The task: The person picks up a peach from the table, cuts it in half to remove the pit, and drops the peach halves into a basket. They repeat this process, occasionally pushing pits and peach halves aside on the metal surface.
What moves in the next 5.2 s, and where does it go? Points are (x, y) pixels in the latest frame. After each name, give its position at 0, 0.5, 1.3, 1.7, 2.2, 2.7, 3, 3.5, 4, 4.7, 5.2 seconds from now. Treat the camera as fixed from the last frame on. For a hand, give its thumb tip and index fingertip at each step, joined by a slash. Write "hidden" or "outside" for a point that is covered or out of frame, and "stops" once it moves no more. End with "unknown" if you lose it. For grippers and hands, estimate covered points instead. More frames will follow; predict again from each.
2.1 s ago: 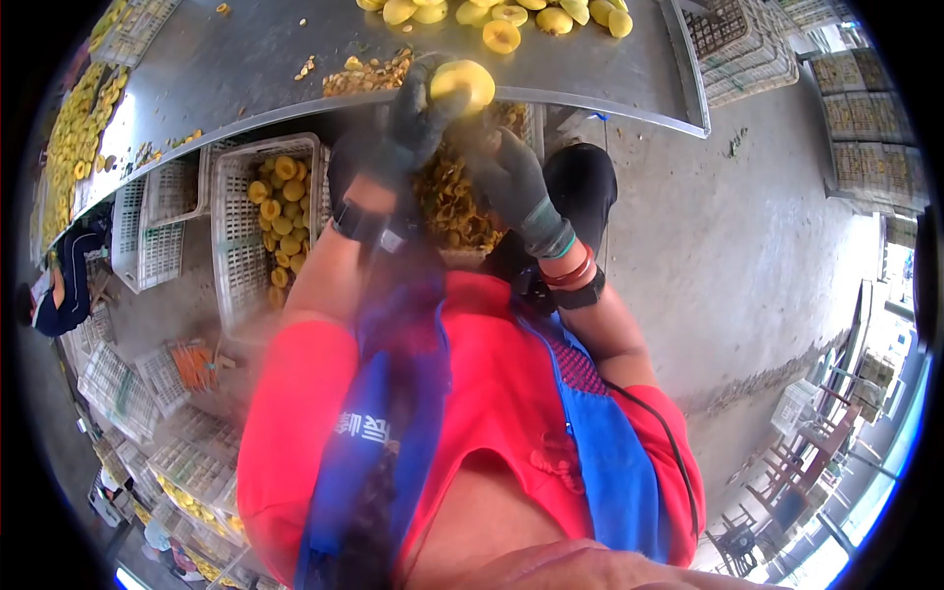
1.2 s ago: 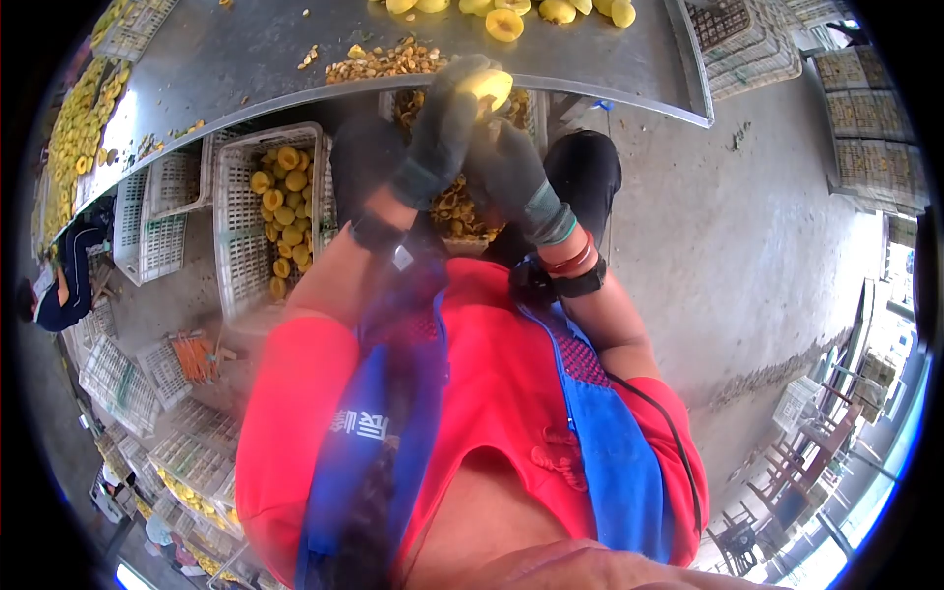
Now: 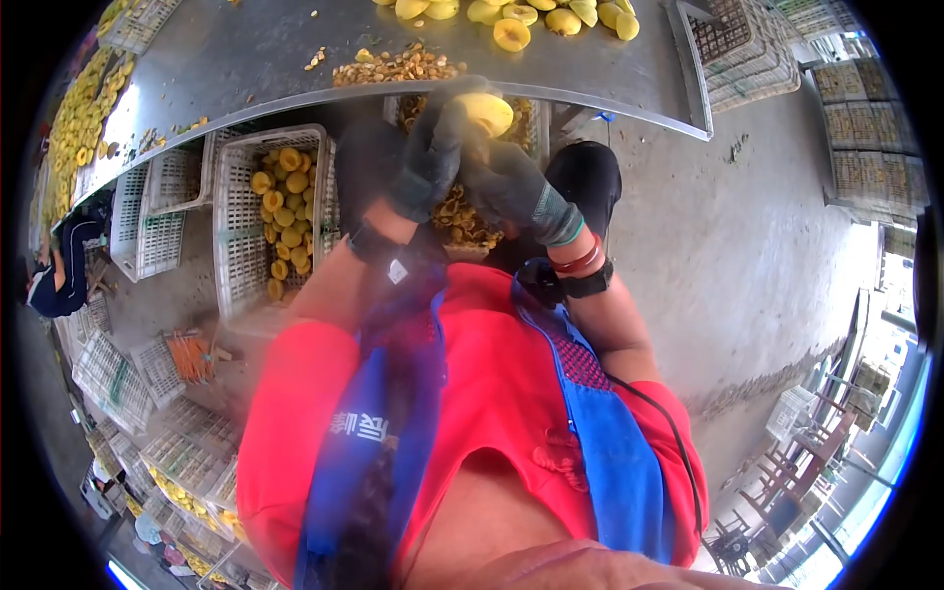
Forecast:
small pitting knife: (475, 147) (465, 153) (446, 181) (474, 177) (626, 53) outside outside hidden hidden (531, 120) (505, 130)
yellow peach half: (484, 115) (470, 117) (452, 118) (292, 120) hidden hidden hidden hidden hidden hidden hidden
bunch of yellow peach halves: (555, 16) (555, 16) (555, 16) (555, 16) (555, 16) (568, 6) (575, 31) (518, 75) (521, 43) (513, 40) (513, 40)
left hand: (457, 106)/(478, 88) (426, 97)/(464, 91) (416, 95)/(460, 96) (277, 113)/(270, 109) (353, 46)/(344, 30) outside outside outside outside (483, 88)/(482, 58) (470, 94)/(476, 74)
right hand: (458, 168)/(461, 179) (450, 170)/(452, 176) (439, 212)/(445, 218) (464, 206)/(472, 196) (613, 58)/(623, 45) outside outside (553, 12)/(555, 1) (586, 9)/outside (506, 125)/(518, 114) (481, 151)/(490, 144)

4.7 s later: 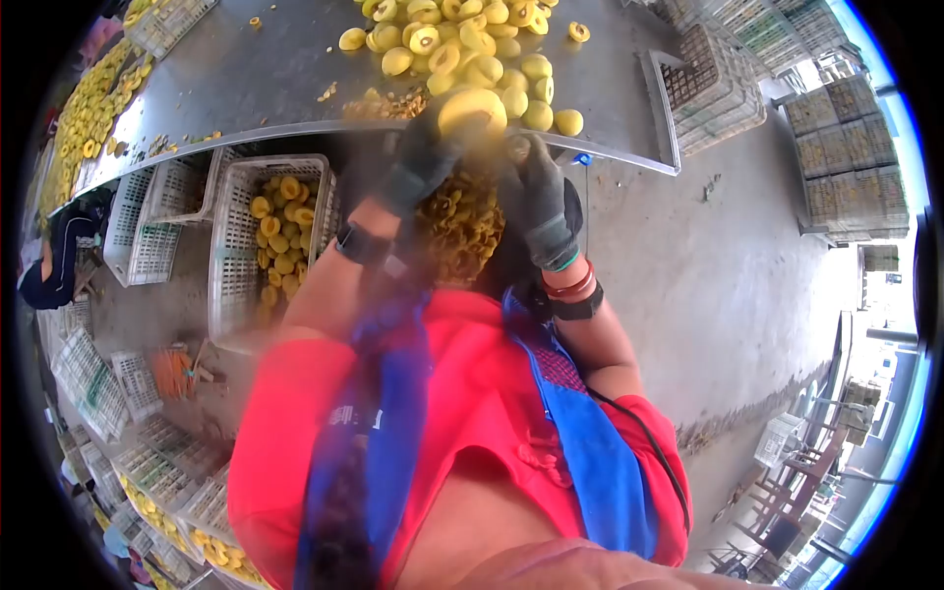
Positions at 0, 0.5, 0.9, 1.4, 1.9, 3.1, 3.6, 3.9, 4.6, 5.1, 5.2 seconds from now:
small pitting knife: (516, 149) (495, 158) (483, 159) (469, 172) (458, 191) hidden hidden hidden (467, 158) stops
yellow peach half: (472, 117) (475, 129) (470, 133) (465, 148) (459, 163) hidden hidden hidden hidden hidden hidden
yellow peach half: hidden hidden hidden hidden hidden hidden (455, 75) (455, 73) (436, 120) (459, 130) (460, 131)
left hand: (480, 119)/(480, 96) (469, 124)/(474, 110) (468, 128)/(464, 110) (464, 138)/(463, 125) (449, 146)/(470, 146) (437, 62)/(434, 41) (466, 78)/(452, 55) (458, 69)/(448, 61) (416, 109)/(433, 94) (452, 134)/(449, 105) (456, 135)/(453, 105)
right hand: (496, 152)/(506, 144) (475, 175)/(481, 171) (464, 181)/(471, 174) (457, 194)/(455, 200) (448, 207)/(452, 218) (488, 159)/(492, 141) (433, 103)/(417, 11) (409, 178)/(405, 32) (452, 176)/(472, 167) (455, 178)/(463, 174) (454, 183)/(457, 189)

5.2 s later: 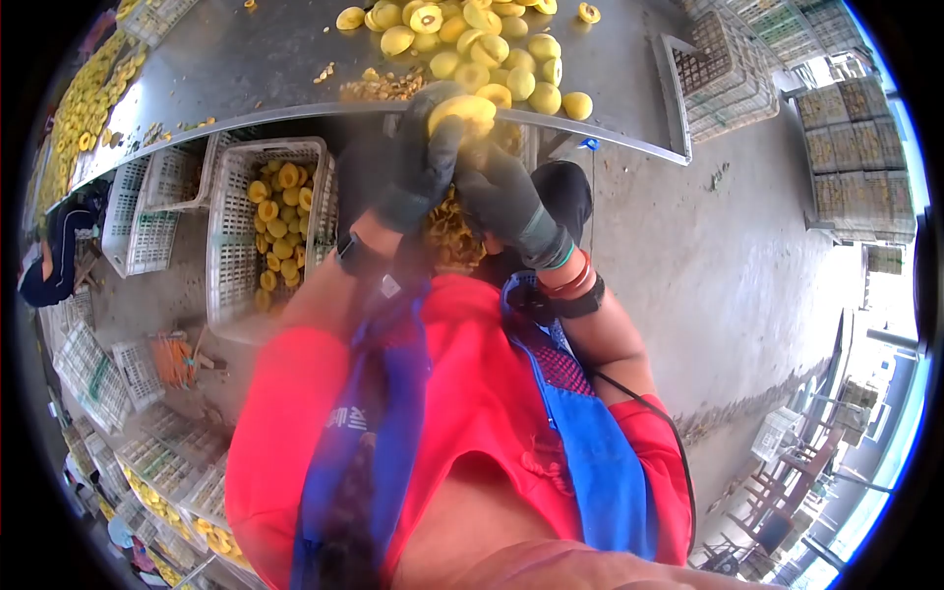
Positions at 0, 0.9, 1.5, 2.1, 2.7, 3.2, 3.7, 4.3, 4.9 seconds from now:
small pitting knife: (472, 150) (464, 197) (489, 190) (489, 183) (477, 171) (482, 166) (481, 171) (446, 187) hidden
yellow peach half: (462, 117) (271, 144) hidden hidden hidden hidden hidden hidden hidden
yellow peach half: hidden hidden (475, 74) (481, 76) (445, 116) (468, 136) (475, 137) (428, 121) (403, 127)
left hand: (458, 121)/(454, 88) (284, 123)/(262, 117) (492, 97)/(472, 73) (478, 82)/(467, 65) (432, 110)/(439, 105) (459, 133)/(462, 117) (468, 138)/(467, 110) (410, 128)/(415, 122) (383, 123)/(385, 108)
right hand: (456, 172)/(459, 179) (457, 222)/(465, 223) (477, 201)/(474, 195) (473, 195)/(468, 189) (461, 184)/(479, 183) (471, 175)/(478, 164) (467, 185)/(466, 191) (441, 212)/(444, 221) (456, 193)/(472, 188)

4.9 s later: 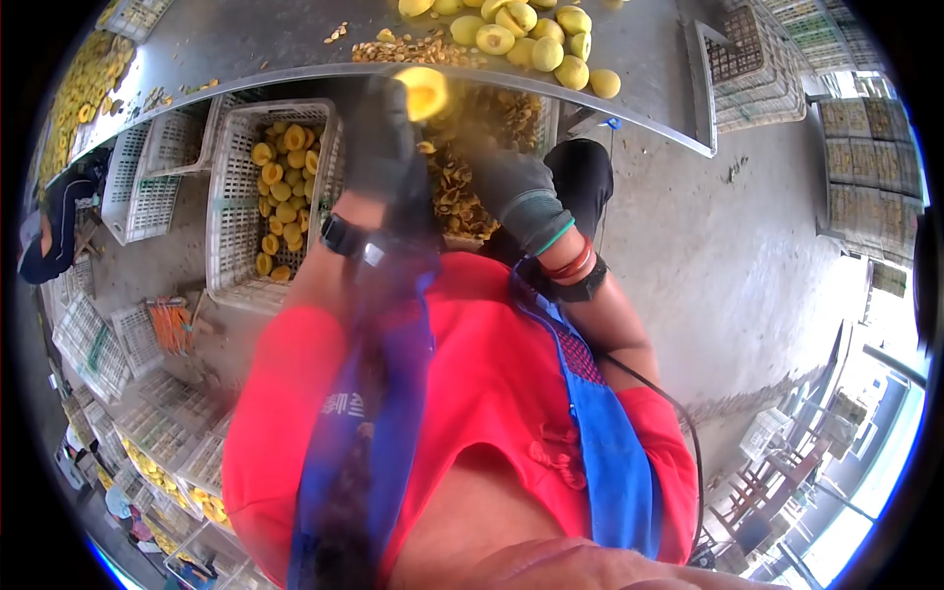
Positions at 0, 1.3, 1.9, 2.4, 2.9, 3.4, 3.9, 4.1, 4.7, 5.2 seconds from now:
small pitting knife: hidden (513, 124) (512, 129) (519, 128) (514, 136) (507, 146) (497, 137) (480, 141) (478, 153) (495, 163)
yellow peach half: (496, 38) (488, 64) (508, 100) (517, 98) (510, 102) (511, 110) (502, 101) (486, 91) hidden hidden
left hand: (399, 88)/(402, 72) (489, 61)/(483, 47) (497, 92)/(491, 69) (513, 110)/(515, 84) (499, 107)/(500, 75) (513, 119)/(518, 88) (479, 92)/(495, 73) (472, 109)/(471, 72) (392, 35)/(377, 18) (482, 38)/(468, 15)
right hand: (474, 166)/(491, 162) (496, 136)/(500, 142) (492, 142)/(491, 142) (495, 142)/(491, 145) (494, 152)/(492, 153) (493, 159)/(492, 170) (479, 148)/(478, 161) (464, 158)/(468, 161) (476, 174)/(488, 163) (491, 171)/(503, 161)

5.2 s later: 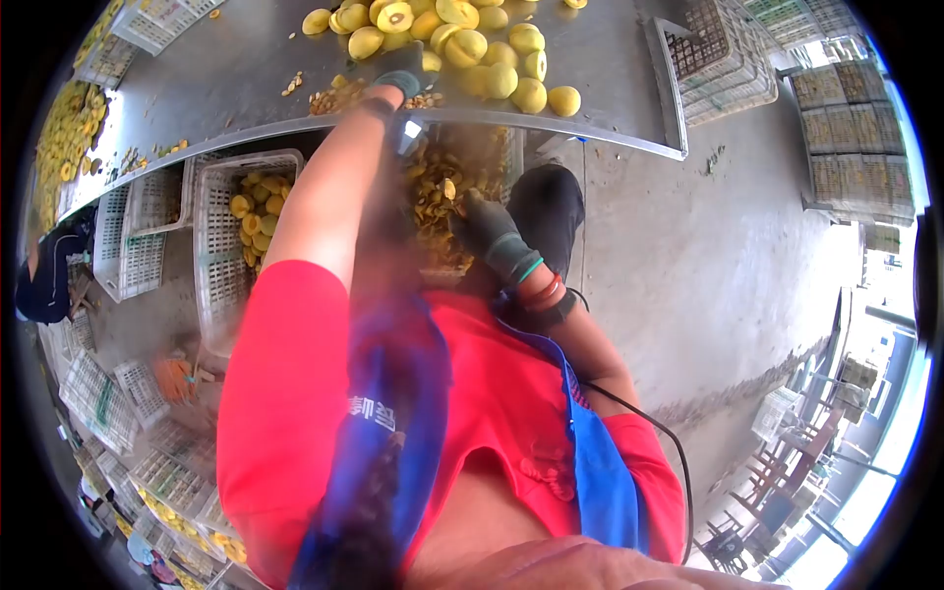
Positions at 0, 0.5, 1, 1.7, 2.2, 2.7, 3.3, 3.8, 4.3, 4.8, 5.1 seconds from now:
small pitting knife: (459, 204) (445, 170) (460, 164) (453, 188) hidden hidden hidden (470, 171) (455, 182) (440, 194) (427, 216)
yellow peach half: (426, 60) (411, 90) (422, 155) (435, 154) (263, 146) hidden hidden hidden hidden hidden hidden
yellow peach half: hidden hidden hidden hidden hidden hidden hidden (435, 86) (451, 143) (447, 155) (441, 182)
left hand: (435, 72)/(419, 49) (398, 109)/(405, 93) (420, 139)/(425, 110) (434, 151)/(437, 121) (292, 131)/(269, 118) (477, 68)/(494, 47) (452, 75)/(450, 47) (392, 97)/(412, 69) (411, 143)/(438, 114) (406, 126)/(449, 120) (405, 150)/(443, 147)
right hand: (455, 213)/(466, 200) (446, 201)/(453, 157) (438, 193)/(456, 175) (440, 219)/(432, 216) (436, 238)/(442, 227) (443, 224)/(447, 221) (455, 220)/(447, 211) (456, 188)/(471, 176) (443, 186)/(457, 172) (429, 212)/(433, 221) (422, 245)/(434, 257)

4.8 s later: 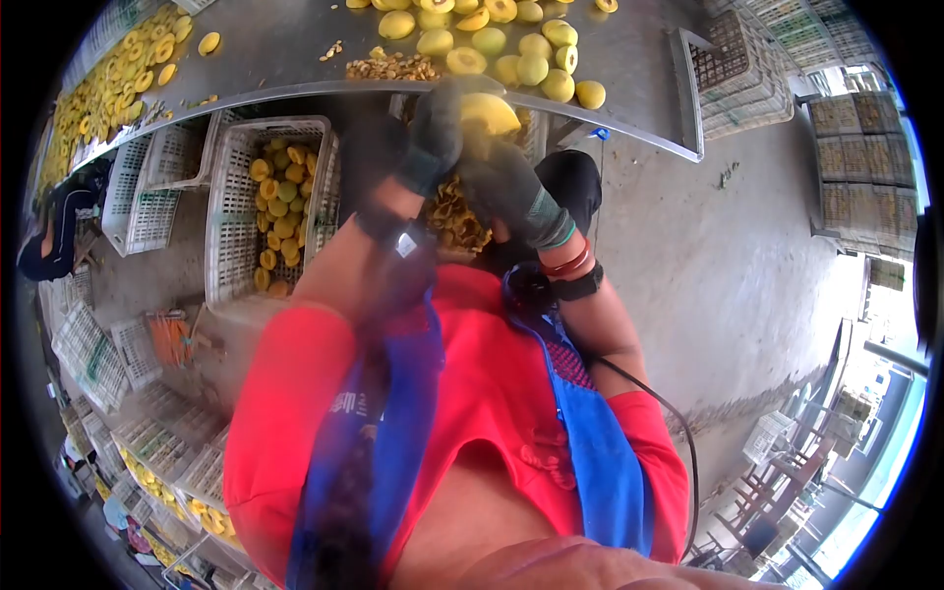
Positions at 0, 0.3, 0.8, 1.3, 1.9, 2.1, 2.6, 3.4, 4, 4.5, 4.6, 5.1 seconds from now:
small pitting knife: (475, 150) (460, 169) (431, 183) (469, 171) (492, 141) (501, 130) (499, 138) (491, 143) (489, 148) (481, 159) (476, 166) (451, 174)
yellow peach half: (485, 115) (477, 138) (336, 113) hidden hidden hidden hidden hidden hidden hidden hidden hidden
yellow peach half: (466, 62) (466, 62) (466, 62) (468, 61) (482, 67) (481, 89) (485, 107) (479, 109) (481, 114) (471, 124) (469, 135) (451, 142)
left hand: (453, 81)/(489, 86) (449, 103)/(481, 109) (313, 108)/(316, 104) (462, 54)/(439, 40) (483, 69)/(478, 54) (481, 87)/(484, 68) (470, 103)/(475, 79) (479, 119)/(494, 100) (486, 120)/(496, 101) (480, 131)/(482, 104) (482, 137)/(487, 108) (450, 134)/(461, 115)
right hand: (463, 166)/(464, 176) (453, 196)/(462, 210) (425, 196)/(432, 188) (460, 182)/(471, 181) (481, 148)/(491, 150) (481, 138)/(488, 142) (473, 150)/(471, 151) (470, 156)/(468, 162) (471, 162)/(469, 169) (465, 172)/(463, 176) (469, 181)/(466, 186) (436, 192)/(445, 200)

